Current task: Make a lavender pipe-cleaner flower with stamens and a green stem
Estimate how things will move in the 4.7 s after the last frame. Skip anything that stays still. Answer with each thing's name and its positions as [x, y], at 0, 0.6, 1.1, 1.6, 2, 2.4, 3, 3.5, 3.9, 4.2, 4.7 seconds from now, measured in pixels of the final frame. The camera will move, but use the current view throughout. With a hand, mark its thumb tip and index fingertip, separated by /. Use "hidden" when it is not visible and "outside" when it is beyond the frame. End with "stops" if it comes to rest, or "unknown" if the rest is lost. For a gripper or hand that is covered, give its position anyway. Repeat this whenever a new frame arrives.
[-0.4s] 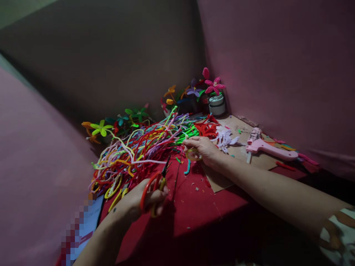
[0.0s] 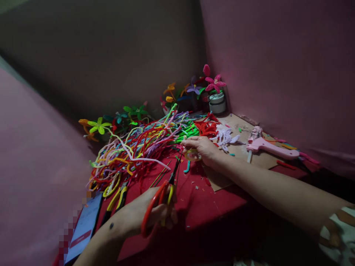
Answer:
scissors with red and yellow handles: [164, 198] [170, 185] [172, 183] [173, 185] [171, 186] [146, 192] [144, 180] [138, 186] stops
yellow tape roll: [192, 153] [192, 155] [192, 157] [192, 159] [191, 159] [192, 158] [190, 159] [189, 161] [190, 163] [189, 162] [186, 159]
thin wire stem with stamens: [180, 157] [181, 155] [181, 154] [180, 156] [179, 157] [176, 162] [175, 165] [176, 158] [172, 155] [171, 160] [179, 158]
left hand: [175, 210]/[172, 212] [181, 196]/[179, 202] [181, 192]/[179, 199] [183, 190]/[178, 195] [182, 190]/[175, 196] [155, 194]/[146, 199] [153, 175]/[153, 177] [180, 156]/[180, 161] [171, 159]/[171, 161] [170, 165]/[169, 166] [181, 157]/[179, 165]
right hand: [182, 143]/[184, 146] [181, 144]/[184, 147] [182, 144]/[184, 147] [183, 144]/[184, 146] [181, 145]/[183, 148] [181, 145]/[182, 148] [179, 147]/[181, 150] [176, 150]/[179, 153] [176, 150]/[178, 154] [179, 146]/[178, 152] [182, 149]/[177, 150]

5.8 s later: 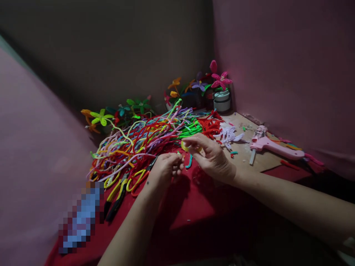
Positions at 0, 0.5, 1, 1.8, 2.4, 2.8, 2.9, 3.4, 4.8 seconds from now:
yellow tape roll: [190, 146] [210, 164] hidden hidden hidden [210, 163] stops
thin wire stem with stamens: [178, 157] [173, 165] [178, 162] [178, 157] [183, 149] [177, 152] [176, 150] [177, 154] [174, 150]
left hand: [181, 158]/[181, 164] [166, 171]/[166, 173] [174, 172]/[175, 175] [185, 157]/[180, 160] [187, 150]/[185, 157] [180, 149]/[181, 152] [178, 149]/[180, 151] [181, 154]/[181, 157] [178, 150]/[178, 153]
right hand: [192, 150]/[183, 143] [208, 171]/[204, 171] [189, 163]/[186, 160] [178, 150]/[180, 155] [182, 146]/[189, 150] [192, 133]/[190, 133] [196, 130]/[194, 131] [180, 150]/[177, 152] [230, 137]/[226, 137]

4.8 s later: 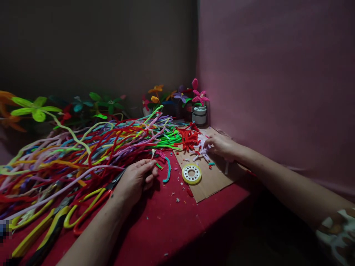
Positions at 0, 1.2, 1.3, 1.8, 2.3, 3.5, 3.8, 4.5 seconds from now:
thin wire stem with stamens: [152, 161] [148, 158] [149, 158] [150, 159] [152, 159] [160, 164] stops
lavender pipe-cleaner petal: [202, 141] [160, 158] [159, 157] [164, 158] stops
left hand: [157, 162]/[156, 165] [161, 164]/[159, 167] [161, 166]/[158, 169] [163, 166]/[162, 174] [165, 167]/[163, 176] [163, 166]/[161, 165] stops
right hand: [208, 149]/[205, 149] [161, 149]/[158, 152] [161, 151]/[157, 151] [164, 152]/[164, 154] [165, 152]/[168, 158] [166, 158]/[166, 160] [165, 160]/[165, 161] [168, 156]/[168, 158]

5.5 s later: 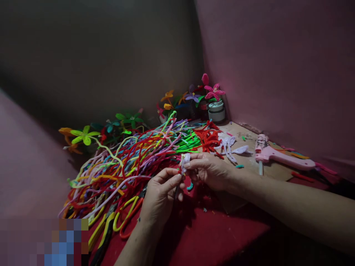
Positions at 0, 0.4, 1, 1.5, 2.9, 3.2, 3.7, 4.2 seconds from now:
thin wire stem with stamens: [180, 171] [180, 170] [172, 165] [178, 155] [157, 153] [157, 152] [161, 151] [163, 151]
lavender pipe-cleaner petal: [185, 163] [186, 163] [188, 163] [192, 152] [171, 147] [171, 147] [174, 148] [175, 149]
pink hot glue gun: [277, 156] [277, 156] [277, 154] [277, 152] [201, 136] [196, 140] [197, 144] [197, 145]
left hand: [182, 176]/[179, 174] [181, 175]/[179, 173] [183, 174]/[181, 173] [196, 165]/[186, 161] [170, 155]/[170, 159] [170, 155]/[170, 159] [172, 156]/[172, 160] [174, 156]/[174, 161]
right hand: [186, 168]/[186, 167] [187, 169]/[185, 167] [188, 169]/[184, 162] [281, 156]/[272, 146] [206, 145]/[207, 161] [203, 149]/[205, 165] [206, 152]/[209, 166] [207, 153]/[210, 167]

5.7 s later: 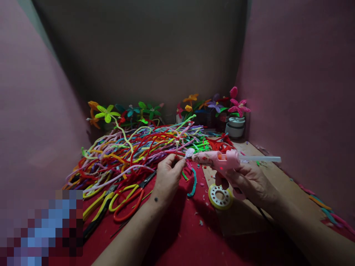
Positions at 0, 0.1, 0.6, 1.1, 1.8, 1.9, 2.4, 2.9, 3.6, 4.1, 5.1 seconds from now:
thin wire stem with stamens: [177, 151] [177, 151] [178, 151] [175, 151] [179, 151] [182, 152] [190, 156] [187, 153] [198, 161] [200, 162] [202, 161]
lavender pipe-cleaner petal: [190, 153] [190, 153] [189, 153] [188, 152] [191, 151] [194, 153] [204, 157] [201, 157] [206, 160] [210, 164] [212, 161]
pink hot glue gun: [225, 162] [226, 162] [226, 162] [263, 177] [286, 189] [294, 195] stops
left hand: [187, 159]/[186, 164] [187, 160]/[185, 164] [187, 159]/[186, 164] [186, 157]/[184, 161] [189, 158]/[188, 161] [190, 159]/[190, 161] [198, 164]/[200, 168] [192, 159]/[196, 165] [197, 163]/[203, 162] [200, 166]/[204, 169] [202, 167]/[206, 166]
right hand: [225, 171]/[221, 183] [225, 171]/[221, 184] [226, 170]/[220, 182] [266, 185]/[259, 170] [292, 194]/[285, 184] [293, 191]/[283, 179] [204, 160]/[202, 155] [204, 156]/[206, 154] [207, 163]/[209, 161] stops

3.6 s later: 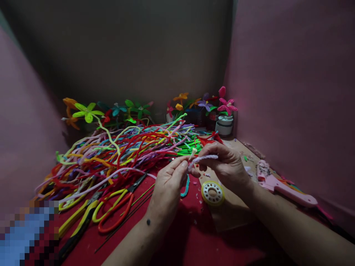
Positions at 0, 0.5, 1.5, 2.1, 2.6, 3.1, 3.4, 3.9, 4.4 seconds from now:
thin wire stem with stamens: [190, 160] [193, 160] [195, 160] [196, 161] [197, 161] [197, 163] [196, 163] [195, 163] [180, 159]
lavender pipe-cleaner petal: [199, 159] [202, 162] [204, 159] [205, 159] [207, 158] [205, 161] [204, 164] [203, 164] [178, 148]
left hand: [189, 162]/[195, 161] [192, 165]/[196, 168] [195, 166]/[199, 165] [193, 167]/[197, 164] [195, 171]/[199, 168] [195, 174]/[199, 171] [193, 176]/[196, 171] [192, 175]/[197, 172] [180, 157]/[183, 166]
right hand: [199, 161]/[201, 159] [201, 164]/[202, 162] [202, 162]/[203, 161] [203, 162]/[204, 160] [204, 160]/[205, 160] [203, 163]/[204, 163] [201, 168]/[202, 166] [201, 169]/[203, 163] [210, 155]/[210, 151]

